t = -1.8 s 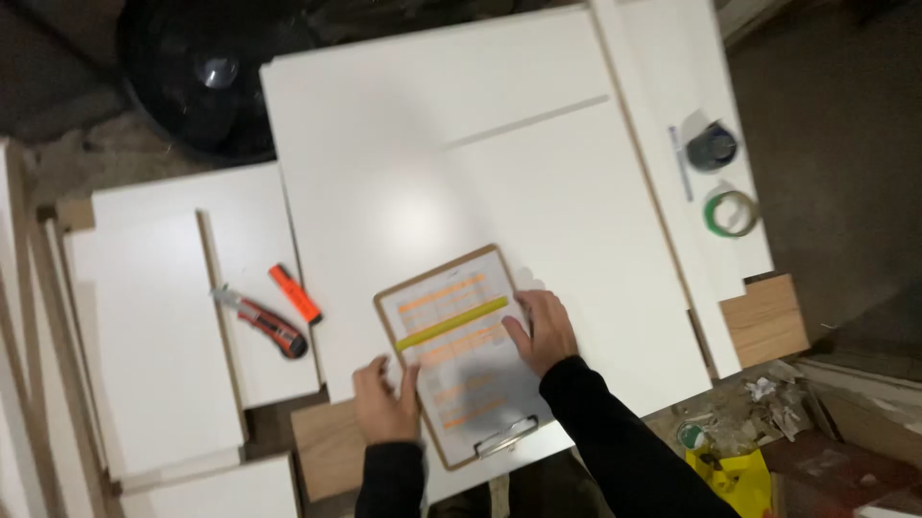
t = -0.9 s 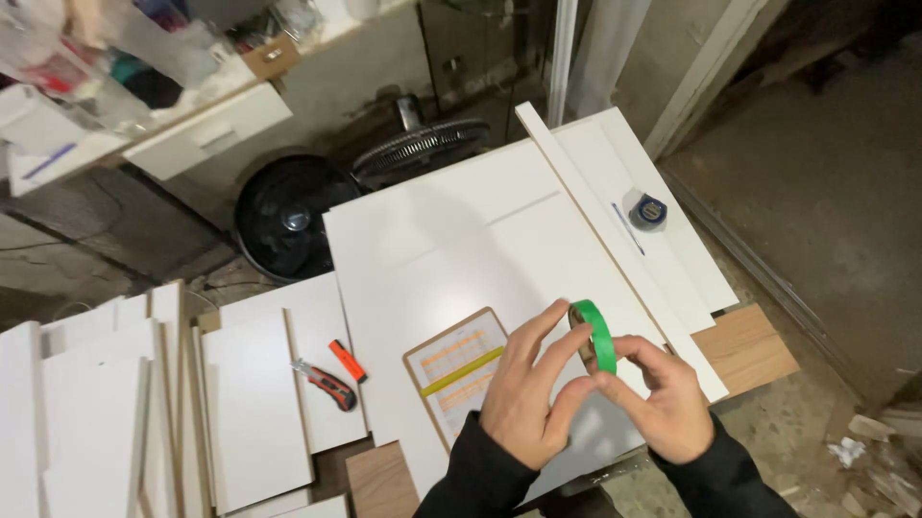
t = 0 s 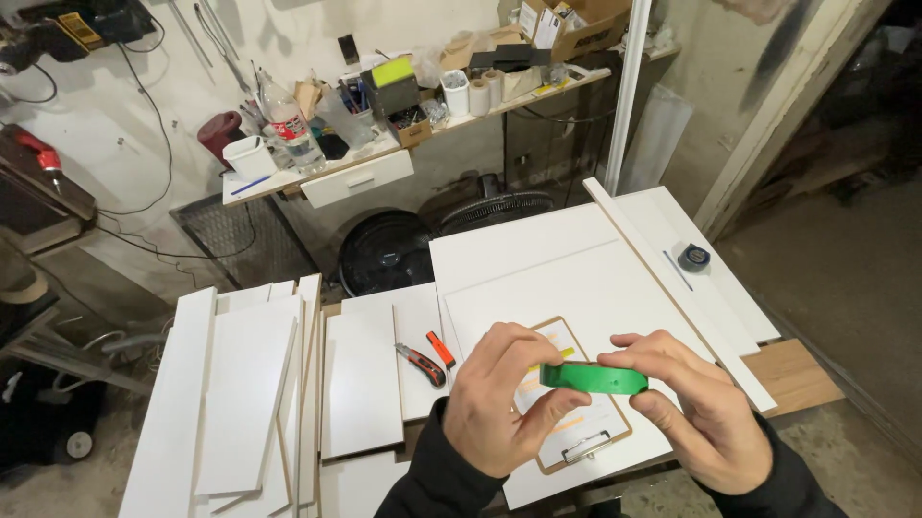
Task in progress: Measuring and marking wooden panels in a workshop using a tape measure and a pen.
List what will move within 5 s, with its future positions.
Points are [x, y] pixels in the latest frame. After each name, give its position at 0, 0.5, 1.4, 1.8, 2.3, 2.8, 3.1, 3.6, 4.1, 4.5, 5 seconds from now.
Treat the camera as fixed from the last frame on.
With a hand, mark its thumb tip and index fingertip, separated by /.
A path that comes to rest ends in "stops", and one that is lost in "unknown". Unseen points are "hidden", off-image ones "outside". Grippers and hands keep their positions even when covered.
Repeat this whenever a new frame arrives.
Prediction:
green tape roll: [594, 377] [589, 368] [568, 384] [564, 386] [560, 387] [558, 385] [558, 387] [560, 386] [553, 386] [567, 393] [572, 366]
left hand: [592, 401]/[557, 360] [586, 383]/[561, 372] [571, 388]/[546, 388] [563, 381]/[547, 386] [561, 380]/[541, 381] [560, 381]/[543, 381] [563, 387]/[532, 387] [557, 386]/[544, 393] [534, 382]/[529, 378] [541, 391]/[543, 375] [536, 411]/[528, 391]
right hand: [628, 400]/[605, 360] [624, 406]/[610, 368] [602, 430]/[591, 391] [603, 428]/[591, 388] [596, 429]/[585, 382] [597, 432]/[589, 388] [597, 434]/[589, 390] [596, 431]/[592, 389] [596, 427]/[589, 387] [601, 431]/[590, 385] [594, 412]/[593, 367]

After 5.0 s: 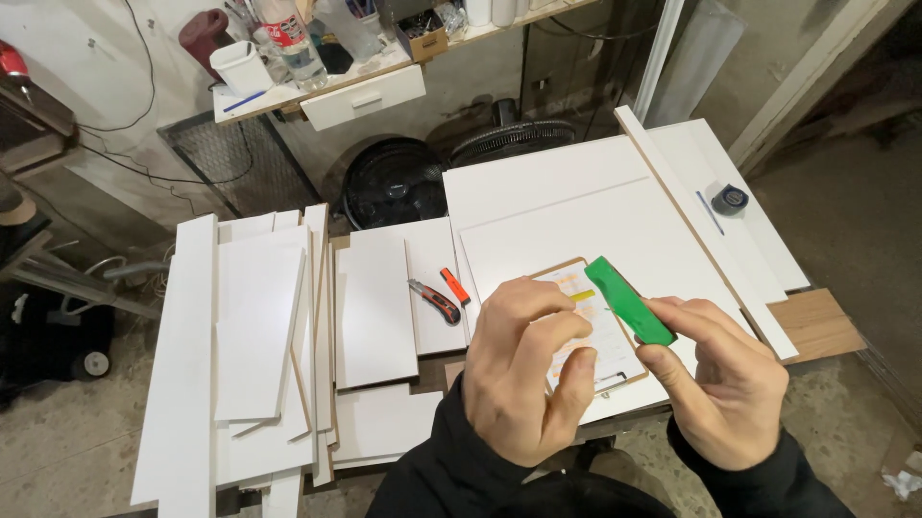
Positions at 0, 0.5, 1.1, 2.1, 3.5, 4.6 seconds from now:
green tape roll: [630, 302] [615, 319] [654, 320] [618, 352] [608, 356] [618, 364]
left hand: [588, 351]/[583, 331] [591, 324]/[585, 311] [536, 298]/[539, 301] [598, 341]/[600, 322] [536, 321]/[513, 329] [550, 332]/[540, 330]
right hand: [641, 350]/[645, 301] [620, 362]/[622, 315] [672, 324]/[662, 308] [622, 335]/[609, 338] [647, 330]/[615, 324] [605, 359]/[594, 335]

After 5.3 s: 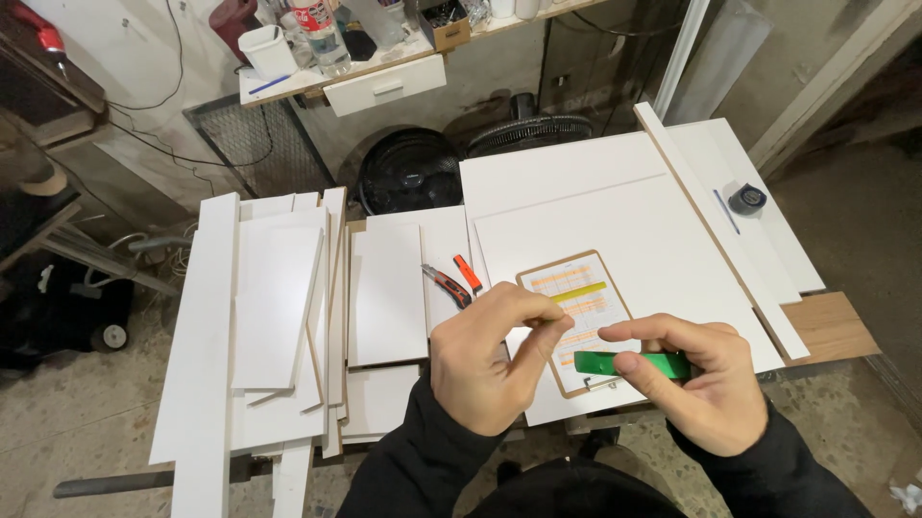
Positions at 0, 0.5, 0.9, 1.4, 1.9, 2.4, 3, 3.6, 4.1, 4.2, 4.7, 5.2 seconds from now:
green tape roll: [632, 364] [636, 356] [611, 342] [602, 324] [609, 317] [611, 308] [613, 312] [622, 307] [628, 308] [633, 308] [636, 307] [625, 312]
left hand: [557, 321]/[545, 317] [285, 419]/[339, 406] [489, 329]/[502, 310] [574, 346]/[559, 325] [576, 340]/[565, 331] [572, 346]/[558, 329] [613, 348]/[582, 315] [614, 347]/[587, 315] [622, 344]/[589, 312] [623, 344]/[596, 312] [624, 345]/[603, 320] [583, 314]/[579, 297]
right hand: [618, 361]/[607, 336] [630, 348]/[615, 328] [643, 350]/[635, 302] [611, 368]/[635, 328] [600, 368]/[634, 339] [606, 362]/[659, 328] [616, 365]/[675, 344] [620, 357]/[682, 346] [628, 358]/[680, 346] [630, 360]/[682, 344] [632, 357]/[685, 342] [624, 370]/[681, 332]

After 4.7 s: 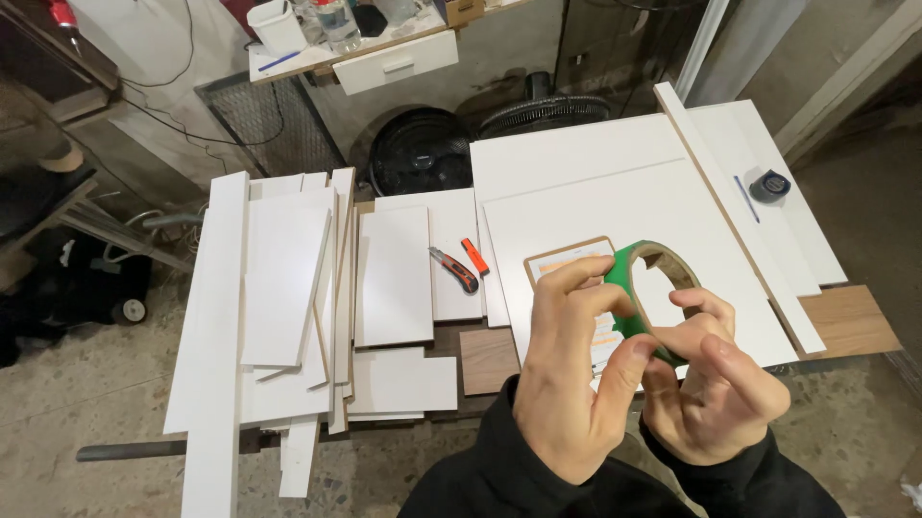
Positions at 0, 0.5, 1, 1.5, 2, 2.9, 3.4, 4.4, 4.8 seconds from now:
green tape roll: [655, 301] [644, 306] [637, 312] [632, 317] [631, 311] [617, 315] [619, 312] [620, 297] [602, 301]
left hand: [642, 342]/[619, 314] [599, 308]/[596, 290] [598, 325]/[604, 303] [607, 331]/[598, 306] [577, 327]/[582, 310] [592, 332]/[589, 319] [594, 342]/[592, 333] [583, 370]/[583, 354] [542, 323]/[532, 312]
right hand: [647, 350]/[707, 339] [639, 364]/[704, 329] [632, 366]/[695, 327] [627, 367]/[687, 331] [632, 360]/[695, 312] [624, 360]/[680, 302] [632, 353]/[690, 285] [611, 355]/[710, 288] [603, 373]/[649, 291]

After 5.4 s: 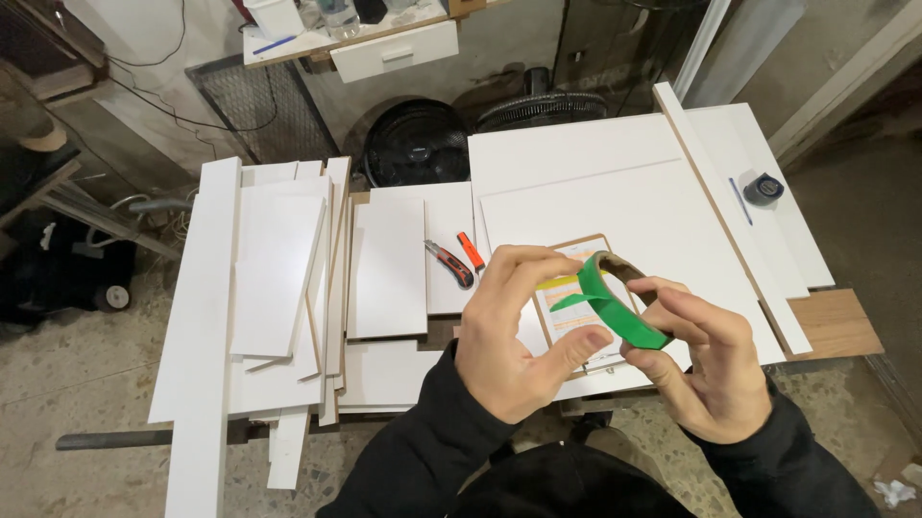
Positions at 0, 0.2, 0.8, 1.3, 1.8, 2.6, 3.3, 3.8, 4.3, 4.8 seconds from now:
green tape roll: [624, 299] [623, 300] [617, 282] [667, 285] [679, 334] [651, 330] [642, 318] [655, 279] [650, 301] [643, 296]
torn piece of green tape: hidden hidden hidden [517, 272] [548, 243] [586, 268] [591, 289] [599, 276] [607, 275] [525, 321]
left hand: [605, 330]/[567, 259] [593, 317]/[578, 290] [537, 300]/[534, 293] [519, 280]/[502, 274] [601, 345]/[550, 263] [598, 333]/[571, 286] [588, 314]/[567, 287] [595, 313]/[573, 289] [598, 306]/[583, 305] [560, 315]/[529, 333]
right hand: [626, 356]/[665, 295] [625, 354]/[663, 290] [623, 325]/[651, 258] [691, 304]/[701, 260] [771, 299]/[720, 301] [714, 364]/[683, 362] [673, 362]/[661, 349] [686, 311]/[674, 294] [707, 318]/[681, 319] [684, 313]/[666, 299]

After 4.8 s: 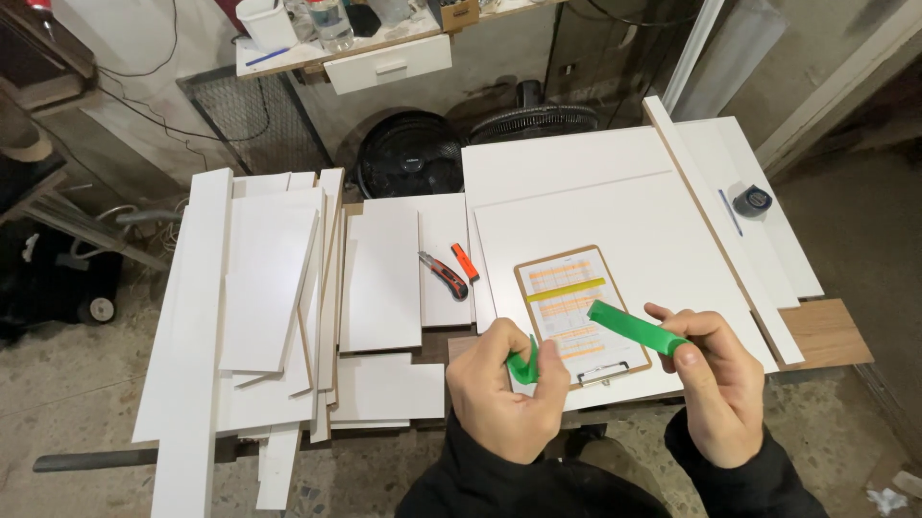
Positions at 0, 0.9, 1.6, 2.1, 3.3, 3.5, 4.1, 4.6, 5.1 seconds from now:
green tape roll: [638, 328] [614, 325] [582, 336] [673, 346] [711, 329] [719, 327] stops
torn piece of green tape: [523, 363] [471, 405] [297, 208] [397, 232] stops
left hand: [556, 348]/[525, 366] [496, 371]/[501, 370] [423, 326]/[396, 298] [680, 396]/[635, 362] [690, 371]/[693, 369] [697, 373]/[683, 340] [696, 375]/[678, 350] [689, 367]/[687, 354] [673, 363]/[678, 350]
right hand: [680, 346]/[661, 331] [633, 378]/[624, 338] [590, 386]/[573, 341] [665, 398]/[659, 357] [683, 381]/[692, 345] [685, 376]/[695, 343] [688, 377]/[698, 344] [690, 387]/[696, 349] [689, 388]/[689, 351]

